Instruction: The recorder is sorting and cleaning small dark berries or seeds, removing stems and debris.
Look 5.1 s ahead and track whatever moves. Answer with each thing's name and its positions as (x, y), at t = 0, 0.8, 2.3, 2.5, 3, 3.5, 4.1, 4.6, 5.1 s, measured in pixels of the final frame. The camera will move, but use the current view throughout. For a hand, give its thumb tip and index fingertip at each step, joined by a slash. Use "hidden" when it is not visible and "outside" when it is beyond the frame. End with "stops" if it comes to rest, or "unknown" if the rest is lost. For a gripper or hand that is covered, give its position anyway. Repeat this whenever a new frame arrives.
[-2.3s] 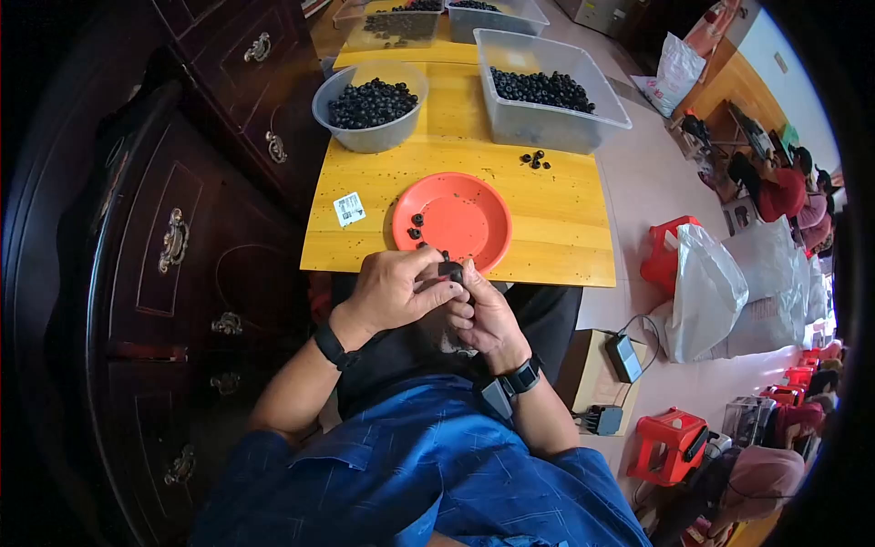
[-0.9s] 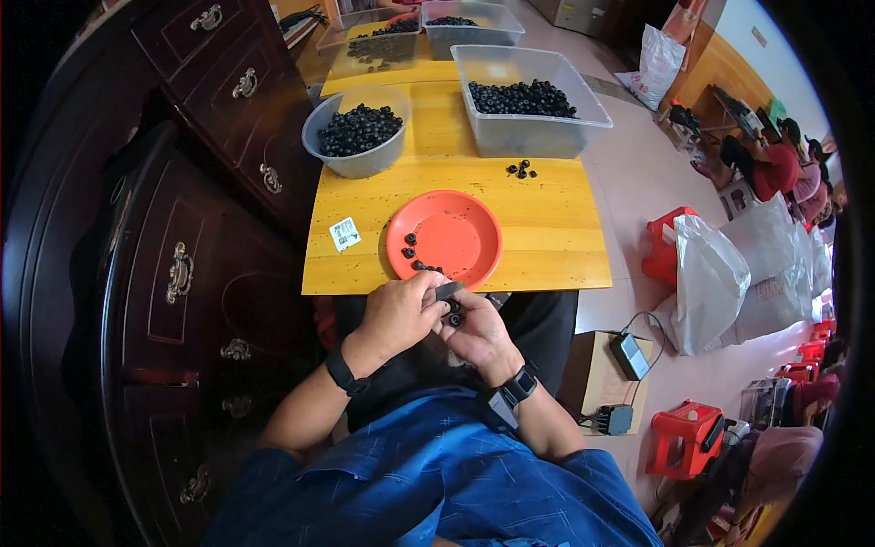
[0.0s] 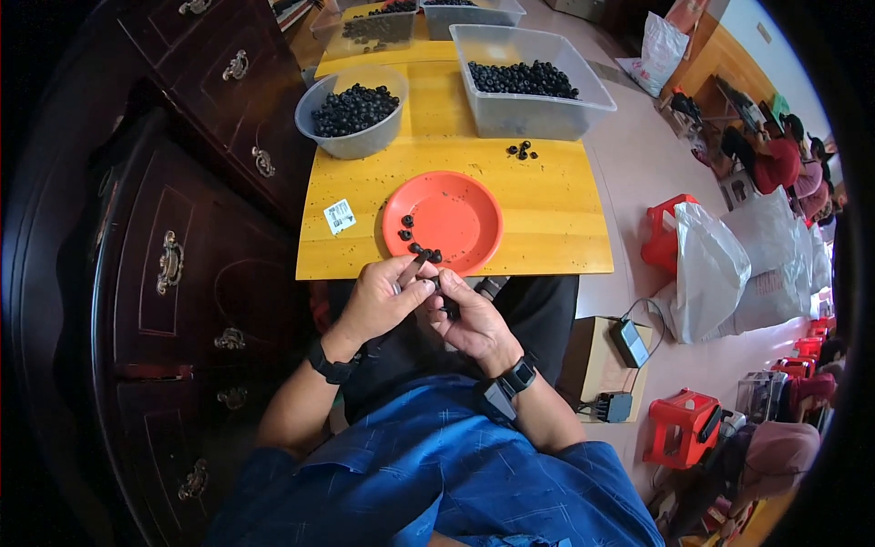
small knife: (412, 271) (435, 273) (425, 257) (356, 129) (446, 292) (437, 281) (413, 267) (432, 266) (437, 265)
left hand: (429, 282)/(436, 273) (448, 293)/(423, 277) (421, 268)/(413, 257) (373, 157)/(353, 142) (445, 302)/(443, 285) (440, 286)/(443, 269) (434, 279)/(447, 272) (445, 282)/(428, 265) (452, 283)/(425, 270)
right hand: (448, 271)/(436, 272) (449, 271)/(441, 266) (450, 266)/(434, 270) (458, 263)/(435, 265) (457, 261)/(430, 255) (451, 274)/(439, 271) (450, 276)/(432, 268) (458, 265)/(447, 261) (456, 267)/(447, 263)

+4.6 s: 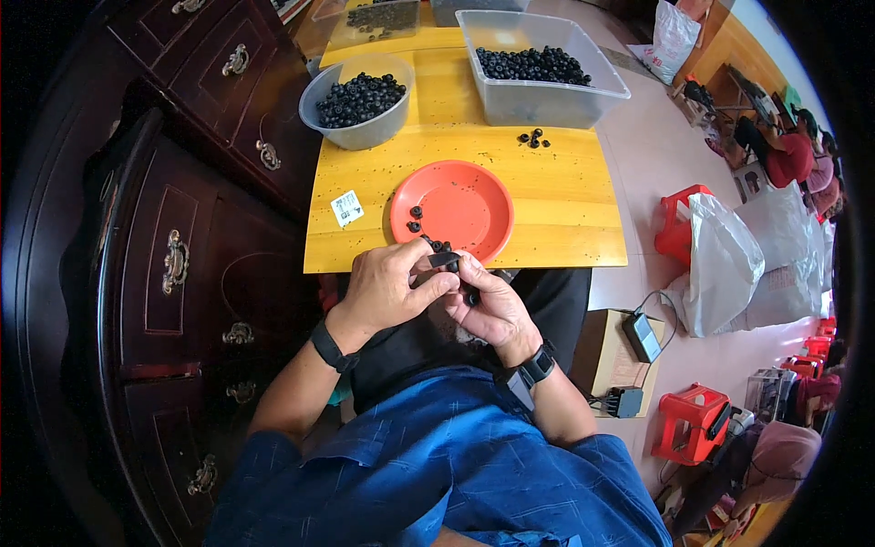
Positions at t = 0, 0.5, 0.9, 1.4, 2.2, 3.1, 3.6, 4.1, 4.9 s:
small knife: (439, 260) (444, 259) (445, 264) (446, 279) (450, 277) (433, 272) (435, 257) (446, 268) (445, 265)
left hand: (452, 277)/(435, 259) (460, 278)/(432, 263) (458, 277)/(428, 273) (449, 286)/(442, 268) (450, 292)/(454, 269) (445, 281)/(446, 265) (445, 279)/(430, 265) stops
right hand: (466, 258)/(454, 253) (464, 260)/(455, 255) (464, 264)/(458, 259) (453, 272)/(448, 268) (477, 248)/(442, 247) (460, 268)/(453, 269) (468, 263)/(455, 264) (461, 269)/(452, 263) (461, 265)/(457, 267)

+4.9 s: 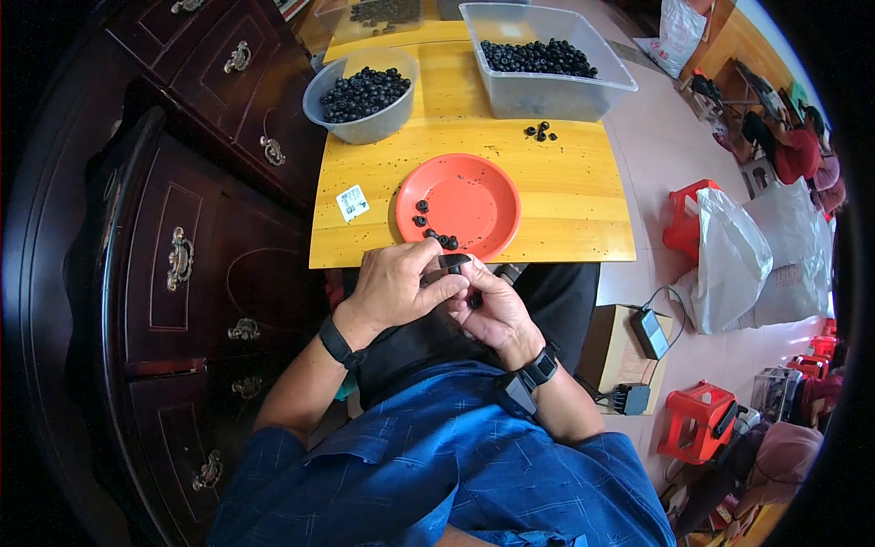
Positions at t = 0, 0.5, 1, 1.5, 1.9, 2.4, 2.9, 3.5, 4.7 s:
small knife: (451, 260) (455, 268) (448, 224) (468, 265) (444, 258) (456, 253) (458, 256) (449, 273) (393, 196)
handful of dark berries: (474, 298) (471, 299) (483, 286) (473, 274) (464, 264) (466, 261) (464, 264) hidden hidden
left hand: (467, 281)/(436, 266) (456, 277)/(445, 261) (451, 242)/(447, 213) (469, 280)/(458, 263) (461, 273)/(457, 262) (470, 277)/(448, 257) (471, 272)/(450, 258) (454, 282)/(453, 263) (398, 214)/(394, 210)
right hand: (467, 260)/(463, 262) (464, 264)/(457, 265) (498, 237)/(465, 239) (481, 248)/(461, 247) (478, 258)/(469, 255) (482, 251)/(470, 248) (477, 252)/(468, 254) (466, 261)/(463, 265) (422, 233)/(423, 199)

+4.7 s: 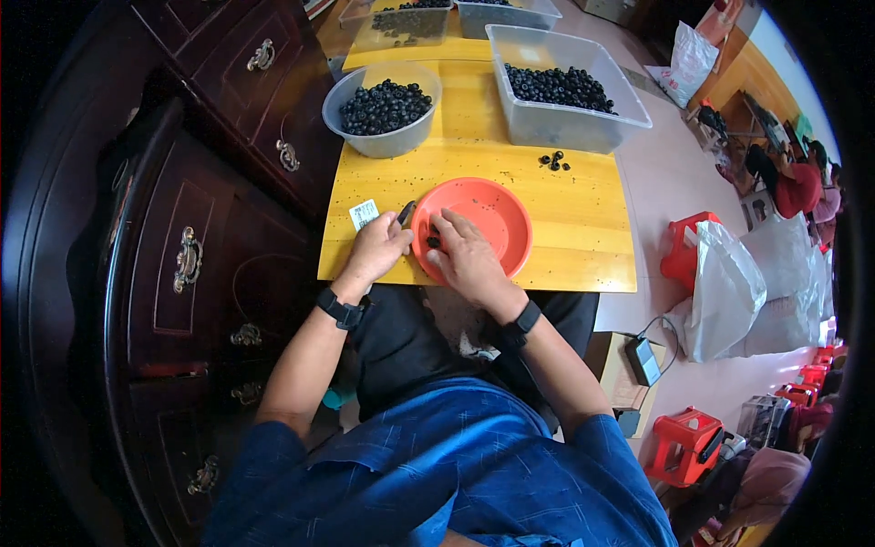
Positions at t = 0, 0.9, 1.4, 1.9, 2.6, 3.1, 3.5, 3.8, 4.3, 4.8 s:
small knife: (405, 213) (413, 211) (441, 236) (495, 299) (458, 258) (464, 257) (461, 260) (448, 234) (480, 231) (485, 242)
red plastic plate: (472, 231) (476, 236) (492, 208) stops
handful of dark berries: (433, 241) (486, 269) (517, 285) (498, 289) (492, 287) (493, 271) (483, 269) (489, 242) (499, 256) (501, 262)
left hand: (409, 232)/(404, 228) (417, 230)/(413, 240) (450, 258)/(444, 264) (495, 310)/(481, 302) (478, 267)/(480, 251) (477, 256)/(479, 238) (474, 254)/(473, 236) (471, 244)/(456, 235) (496, 251)/(466, 238) (494, 255)/(461, 249)
right hand: (433, 253)/(436, 220) (460, 268)/(470, 265) (534, 251)/(517, 249) (506, 263)/(492, 261) (492, 254)/(472, 257) (493, 243)/(475, 246) (484, 237)/(473, 244) (497, 227)/(482, 237) (498, 231)/(489, 237) (496, 233)/(492, 240)

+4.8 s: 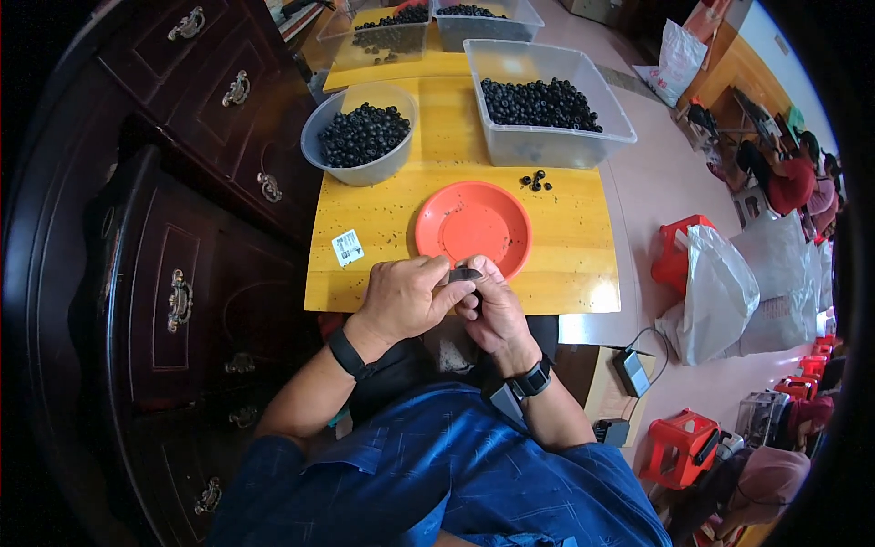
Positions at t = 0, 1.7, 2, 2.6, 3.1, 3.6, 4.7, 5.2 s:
handful of dark berries: (477, 297) (465, 292) (464, 305) (464, 313) (466, 314) (465, 310) (475, 290) (475, 294)
left hand: (471, 287)/(439, 281) (396, 168)/(378, 160) (457, 289)/(451, 269) (458, 302)/(454, 280) (461, 296)/(456, 277) (453, 276)/(448, 270) (452, 289)/(448, 277) (479, 300)/(464, 276)
right hand: (475, 263)/(471, 269) (478, 259)/(456, 262) (474, 262)/(450, 263) (470, 274)/(452, 273) (468, 274)/(448, 271) (468, 270)/(454, 268) (489, 264)/(472, 271) (486, 268)/(469, 271)

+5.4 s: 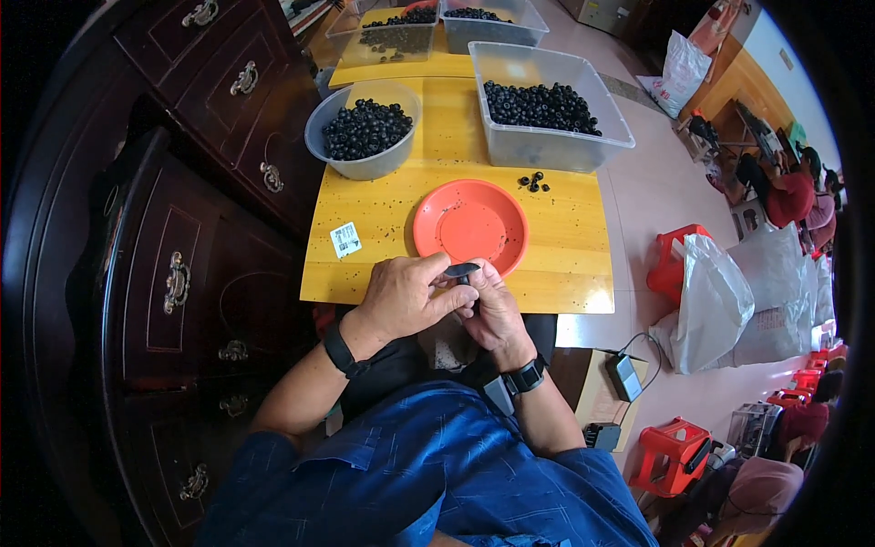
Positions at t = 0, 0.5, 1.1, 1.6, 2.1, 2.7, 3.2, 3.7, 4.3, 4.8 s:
small knife: (459, 269) (457, 271) (456, 270) (455, 269) (463, 278) (454, 259) (449, 259) (463, 293) (450, 278) (443, 269)
left hand: (472, 292)/(457, 270) (471, 290)/(445, 278) (468, 289)/(437, 280) (467, 289)/(441, 275) (468, 292)/(434, 287) (450, 275)/(447, 258) (451, 276)/(449, 246) (465, 305)/(455, 285) (455, 288)/(458, 268) (456, 288)/(444, 271)

